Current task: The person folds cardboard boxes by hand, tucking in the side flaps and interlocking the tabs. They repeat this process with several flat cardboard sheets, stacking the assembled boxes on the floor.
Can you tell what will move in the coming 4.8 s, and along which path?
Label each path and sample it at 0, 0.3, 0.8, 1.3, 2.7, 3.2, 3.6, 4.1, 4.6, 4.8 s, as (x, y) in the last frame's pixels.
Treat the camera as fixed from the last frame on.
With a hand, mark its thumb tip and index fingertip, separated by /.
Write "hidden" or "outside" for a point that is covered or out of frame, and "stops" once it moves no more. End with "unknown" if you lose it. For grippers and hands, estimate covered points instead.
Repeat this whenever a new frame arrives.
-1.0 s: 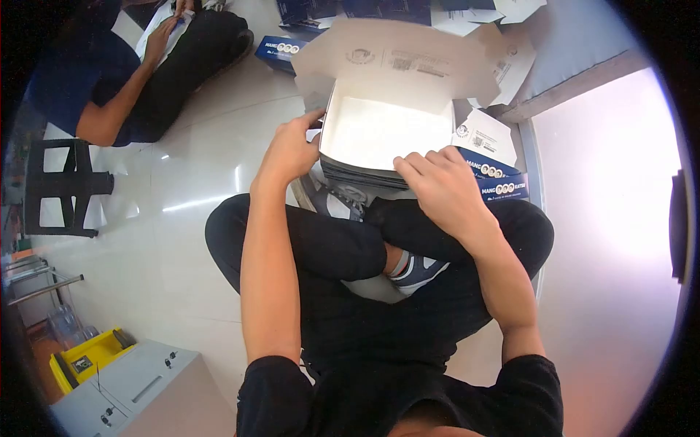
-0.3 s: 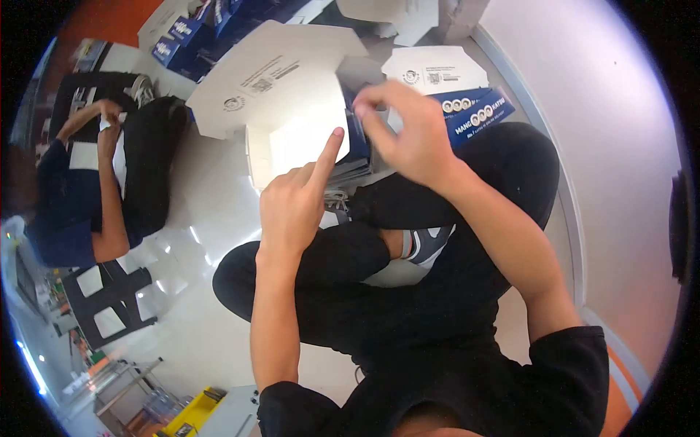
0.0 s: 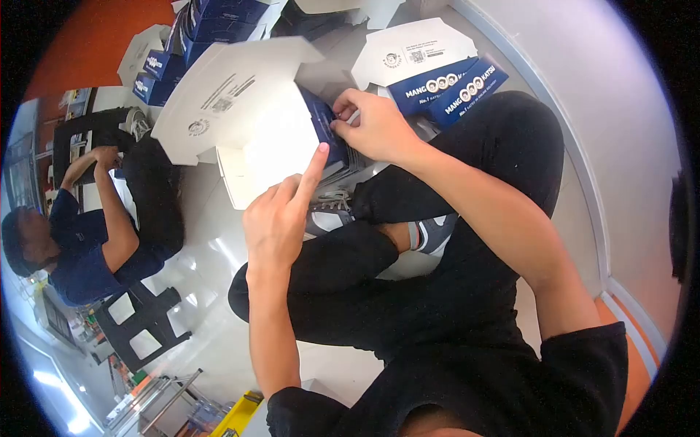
blue and white cardboard box with open lid: (268, 133) (253, 134) (266, 131) (283, 132) (282, 144) (284, 138) (275, 139) hidden hidden hidden
blue and white cardboard box with open lid: (422, 74) (422, 74) (422, 74) (422, 74) (422, 74) (415, 74) (383, 23) (253, 122) (260, 135) (252, 146)
left hand: (294, 196)/(325, 144) (286, 196)/(312, 151) (302, 192)/(326, 152) (288, 133)/(314, 106) (234, 155)/(233, 163) (235, 156)/(235, 161) (219, 160)/(215, 158) (229, 175)/(223, 160) (222, 172)/(215, 161) (221, 172)/(213, 164)
right hand: (335, 124)/(340, 111) (324, 134)/(333, 112) (336, 131)/(331, 110) (337, 139)/(325, 111) (330, 128)/(342, 131) (415, 84)/(411, 65) (443, 62)/(434, 40) (265, 198)/(255, 193) (302, 116)/(308, 67) (288, 129)/(306, 88)

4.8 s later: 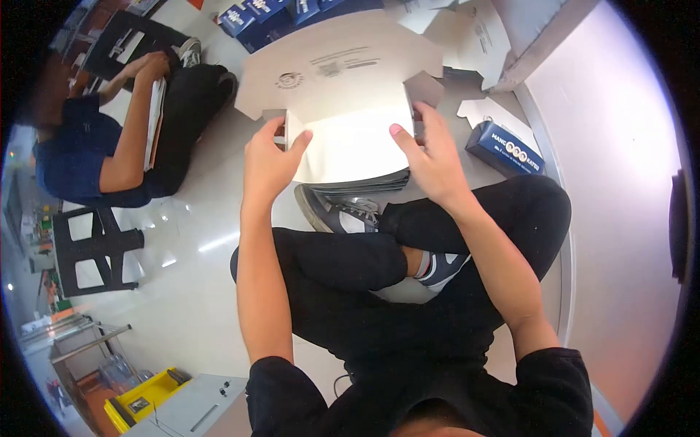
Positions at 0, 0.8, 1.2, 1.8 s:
blue and white cardboard box with open lid: (348, 122) (355, 112) (351, 101) (354, 112)
left hand: (302, 129)/(291, 119) (394, 167)/(403, 153) (384, 154)/(399, 137) (380, 168)/(400, 156)
right hand: (395, 126)/(414, 103) (419, 153)/(404, 117) (423, 146)/(412, 136) (414, 159)/(409, 153)

